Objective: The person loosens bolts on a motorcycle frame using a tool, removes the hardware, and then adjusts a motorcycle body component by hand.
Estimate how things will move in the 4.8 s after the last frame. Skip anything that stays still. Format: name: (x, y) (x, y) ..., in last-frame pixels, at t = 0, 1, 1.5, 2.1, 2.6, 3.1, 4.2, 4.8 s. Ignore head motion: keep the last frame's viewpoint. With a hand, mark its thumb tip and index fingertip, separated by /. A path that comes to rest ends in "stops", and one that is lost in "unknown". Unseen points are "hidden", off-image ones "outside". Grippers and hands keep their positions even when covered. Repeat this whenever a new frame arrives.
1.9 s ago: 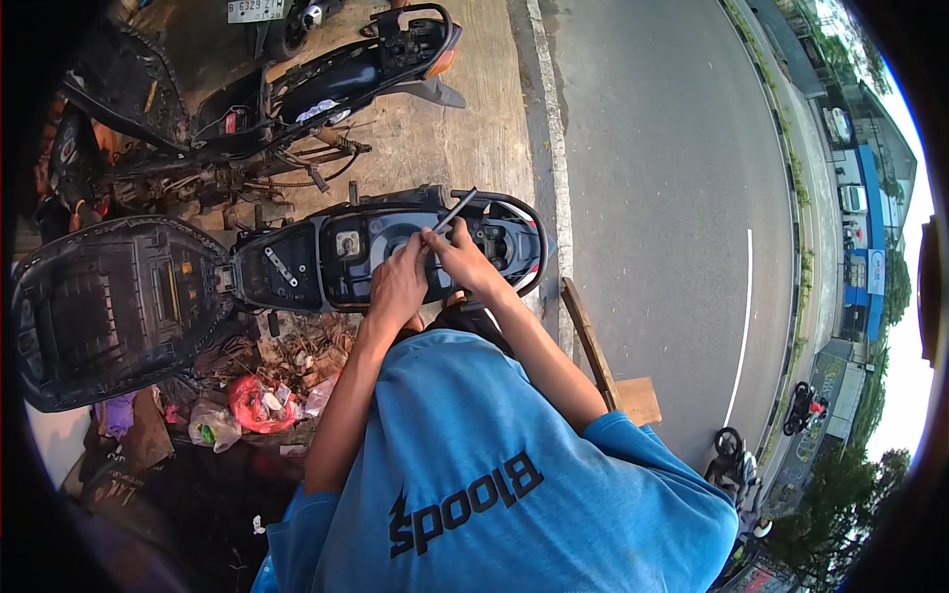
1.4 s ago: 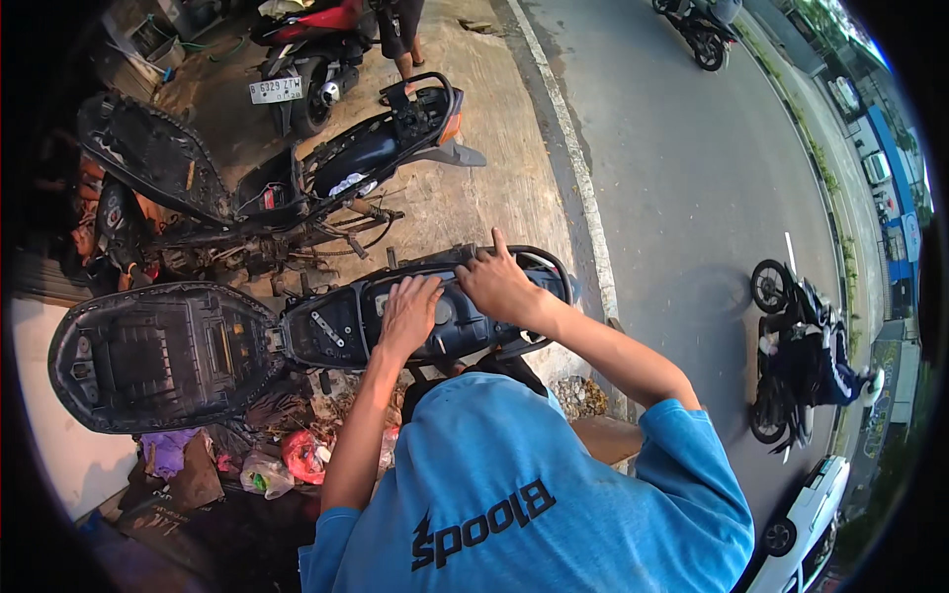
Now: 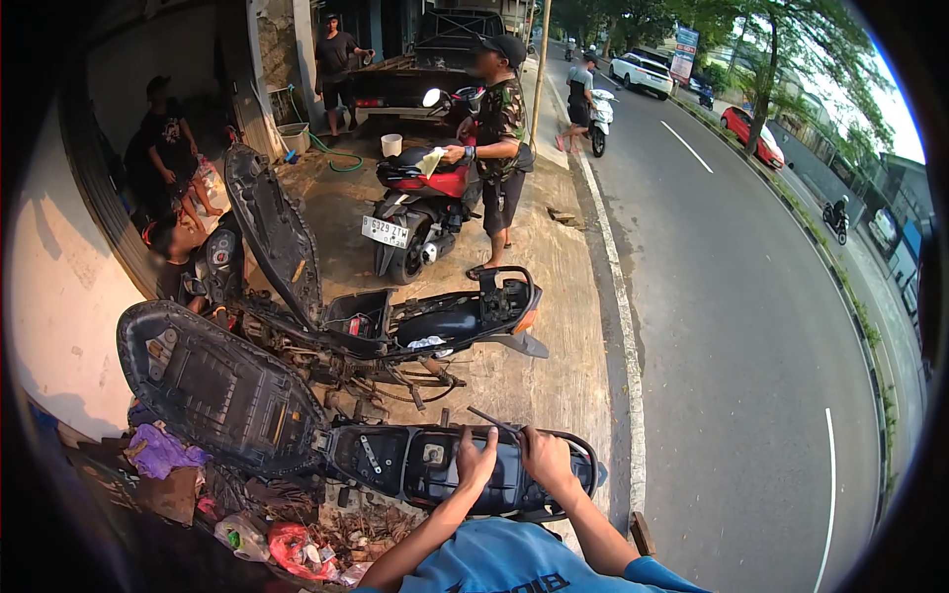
left hand: (494, 431)/(480, 425) (494, 431)/(496, 413) (510, 431)/(501, 418) (515, 431)/(512, 414) (512, 431)/(507, 417) (504, 429)/(500, 410) (504, 424)/(503, 400) (507, 434)/(502, 415)
right hand: (523, 436)/(531, 440) (524, 435)/(525, 428) (511, 463)/(518, 461) (596, 506)/(593, 519) (675, 537)/outside (705, 544)/outside (551, 516)/(538, 530) (522, 425)/(517, 399)

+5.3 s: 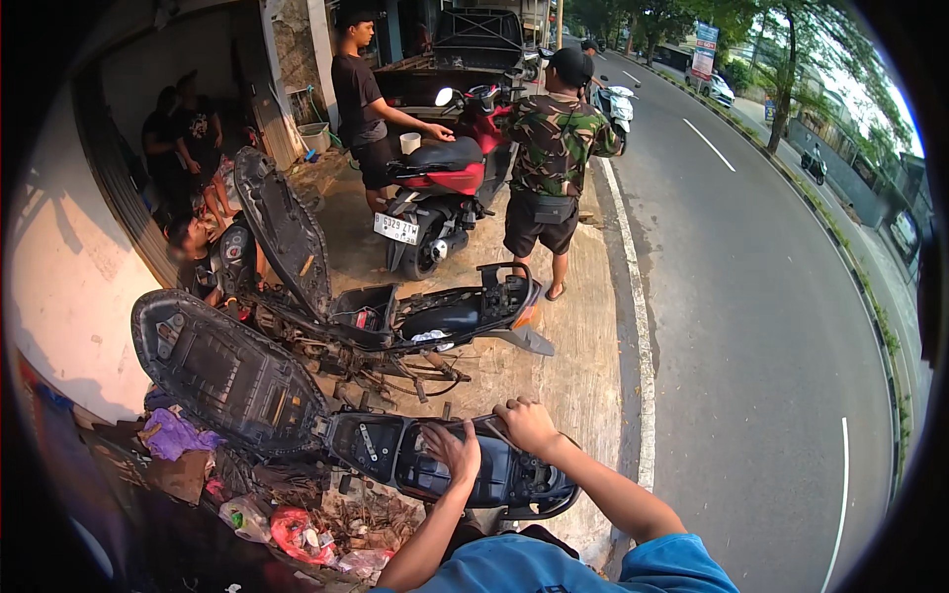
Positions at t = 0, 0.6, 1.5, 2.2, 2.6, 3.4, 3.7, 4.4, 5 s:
metal T-handle socket wrench: (482, 420) (502, 414) (509, 419) (520, 410) (512, 409) (505, 413) (509, 409) (495, 422) (490, 418)
left hand: (470, 421)/(444, 417) (508, 412)/(501, 417) (503, 421)/(499, 402) (518, 410)/(523, 412) (510, 416)/(509, 410) (512, 409)/(504, 405) (504, 425)/(501, 404) (480, 419)/(483, 447) (490, 425)/(487, 421)
right hand: (501, 421)/(504, 414) (524, 436)/(532, 410) (520, 419)/(526, 418) (521, 445)/(524, 441) (522, 407)/(516, 394) (514, 438)/(515, 417) (526, 410)/(516, 389) (520, 414)/(514, 402) (528, 405)/(529, 383)

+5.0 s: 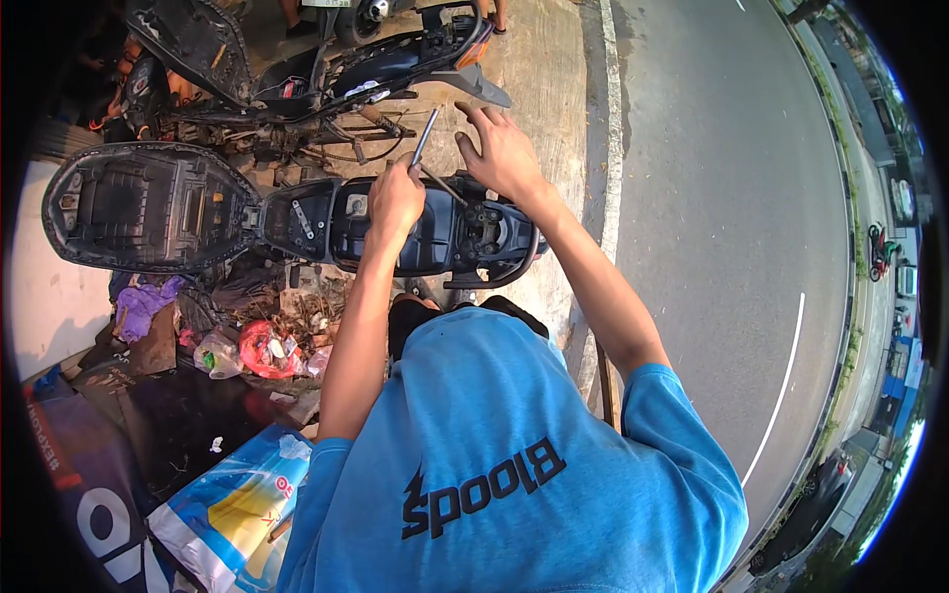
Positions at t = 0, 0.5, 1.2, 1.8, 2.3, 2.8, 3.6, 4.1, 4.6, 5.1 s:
metal T-handle socket wrench: (420, 159) (417, 180) (401, 181) (397, 176) (392, 164) (393, 158) (376, 170) (382, 160) (386, 156) (386, 168)
left hand: (419, 167)/(417, 164) (423, 186)/(407, 181) (418, 188)/(415, 200) (413, 190)/(404, 188) (409, 182)/(396, 183) (406, 175)/(411, 179) (379, 169)/(385, 190) (387, 171)/(384, 191) (391, 167)/(386, 186) (386, 181)/(387, 197)
right hand: (463, 136)/(466, 110) (432, 174)/(439, 164) (433, 225)/(432, 200) (365, 154)/(381, 164) (380, 132)/(379, 144) (379, 124)/(382, 138) (366, 129)/(364, 144) (387, 128)/(380, 138) (392, 122)/(385, 135) (386, 135)/(381, 149)

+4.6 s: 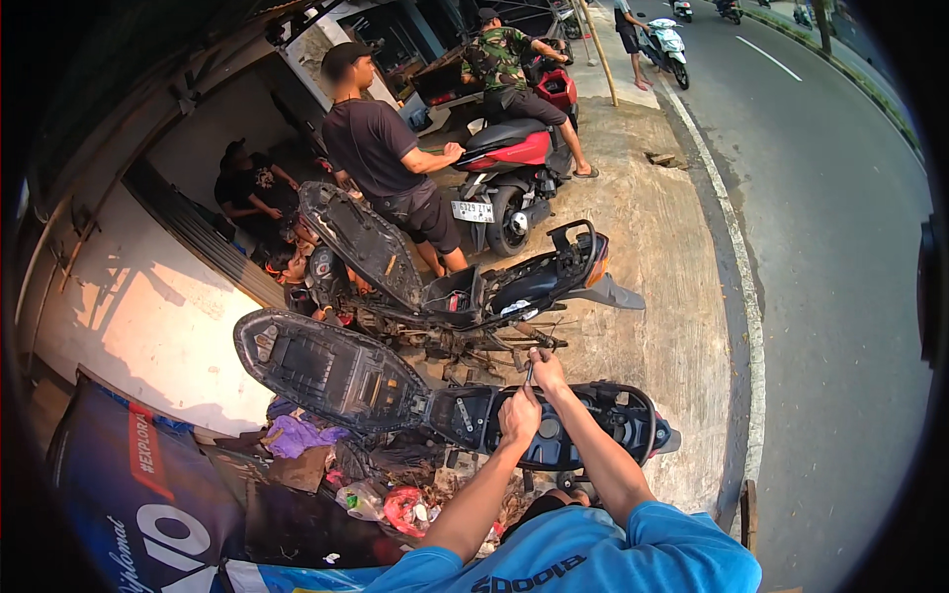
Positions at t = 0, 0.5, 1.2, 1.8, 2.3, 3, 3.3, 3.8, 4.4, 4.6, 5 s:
metal T-handle socket wrench: (529, 375) (529, 385) (620, 384) (638, 438) (603, 477) (590, 471) (606, 461) (612, 448) (579, 424) (590, 426) (608, 440)
left hand: (531, 385)/(529, 399) (527, 396)/(530, 408) (561, 413)/(567, 407) (588, 465)/(593, 459) (593, 465)/(596, 462) (597, 460)/(591, 456) (607, 466)/(621, 449) (611, 457)/(622, 442) (582, 437)/(570, 395) (593, 443)/(592, 434) (596, 450)/(605, 437)
right hand: (534, 347)/(529, 357) (529, 358)/(526, 369) (636, 378)/(630, 392) (642, 446)/(650, 451) (604, 489)/(608, 493) (584, 465)/(593, 455) (559, 476)/(579, 464) (613, 455)/(627, 438) (587, 458)/(593, 465) (571, 464)/(577, 461) (608, 446)/(620, 440)

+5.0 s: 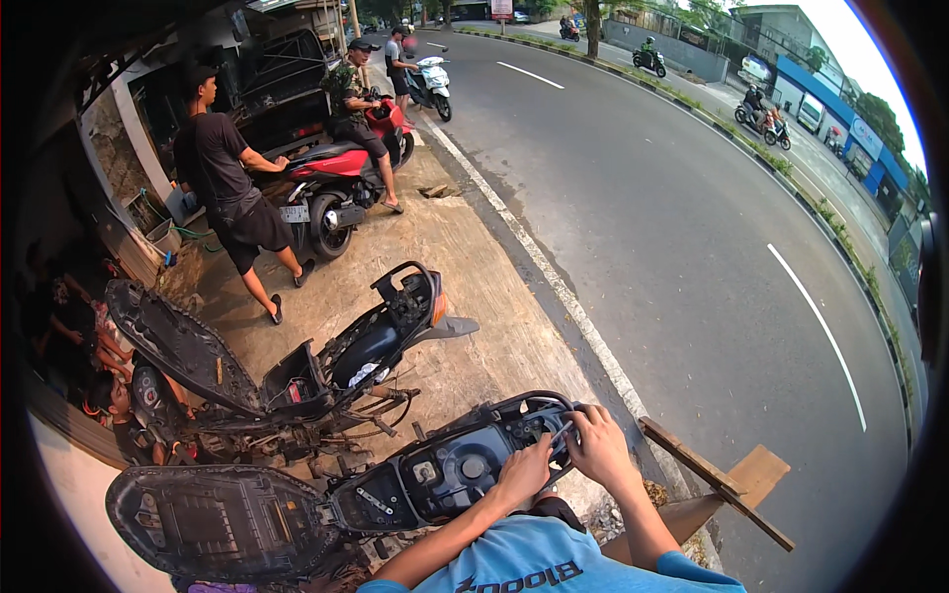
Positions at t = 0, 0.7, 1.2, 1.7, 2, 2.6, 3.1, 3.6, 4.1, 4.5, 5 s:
metal T-handle socket wrench: (559, 436) (505, 430) (514, 430) (533, 427) (508, 426) (538, 420) (510, 436) (529, 430) (501, 436) stops
left hand: (551, 450)/(549, 437) (508, 446)/(486, 431) (518, 436)/(519, 433) (529, 439)/(524, 422) (510, 441)/(481, 433) (532, 441)/(526, 431) (516, 450)/(499, 429) (521, 451)/(521, 430) (508, 449)/(492, 438) (502, 434)/(501, 433) (508, 438)/(486, 428)
right hand: (570, 437)/(573, 428) (524, 450)/(536, 452) (519, 477)/(524, 463) (539, 436)/(543, 427) (532, 445)/(544, 448) (549, 435)/(550, 418) (525, 467)/(535, 468) (539, 471)/(542, 457) (532, 462)/(537, 456) (526, 476)/(522, 467) (532, 444)/(536, 438)

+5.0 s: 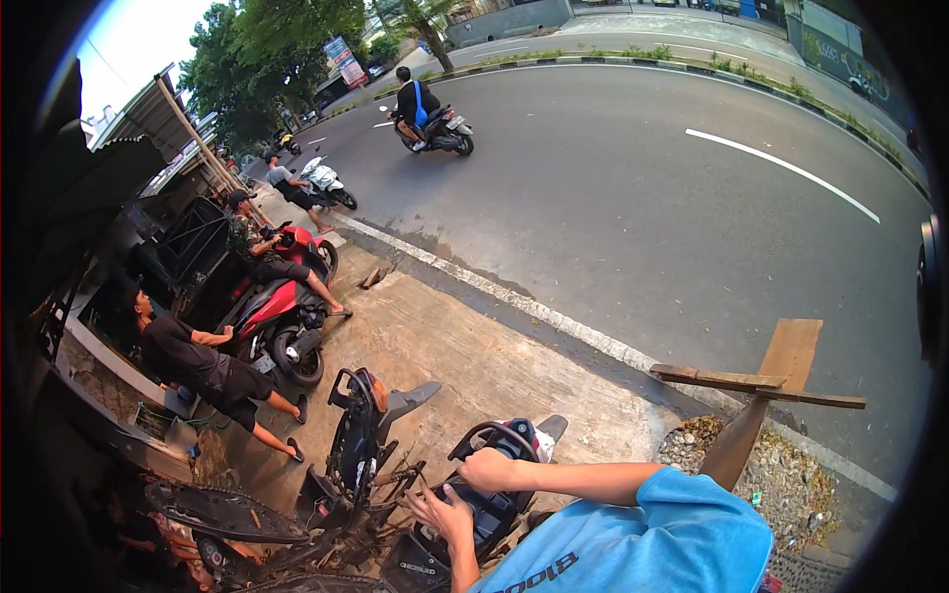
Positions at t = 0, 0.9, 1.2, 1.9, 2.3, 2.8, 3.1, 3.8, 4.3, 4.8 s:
metal T-handle socket wrench: (443, 482) (459, 475) (443, 486) (449, 478) (461, 472) (452, 500) (443, 491) (443, 485) (442, 483) (454, 472)
left hand: (447, 487)/(428, 485) (475, 479)/(462, 472) (464, 493)/(441, 500) (463, 489)/(460, 474) (470, 485)/(458, 474) (452, 489)/(469, 503) (447, 490)/(448, 496) (459, 503)/(448, 506) (450, 482)/(458, 487) (455, 482)/(452, 476)
right hand: (473, 482)/(476, 475) (474, 472)/(462, 466) (464, 481)/(464, 476) (476, 477)/(474, 471) (468, 474)/(465, 464) (468, 495)/(476, 488) (470, 492)/(462, 487) (462, 478)/(457, 471) (469, 499)/(463, 488) (456, 463)/(453, 453)

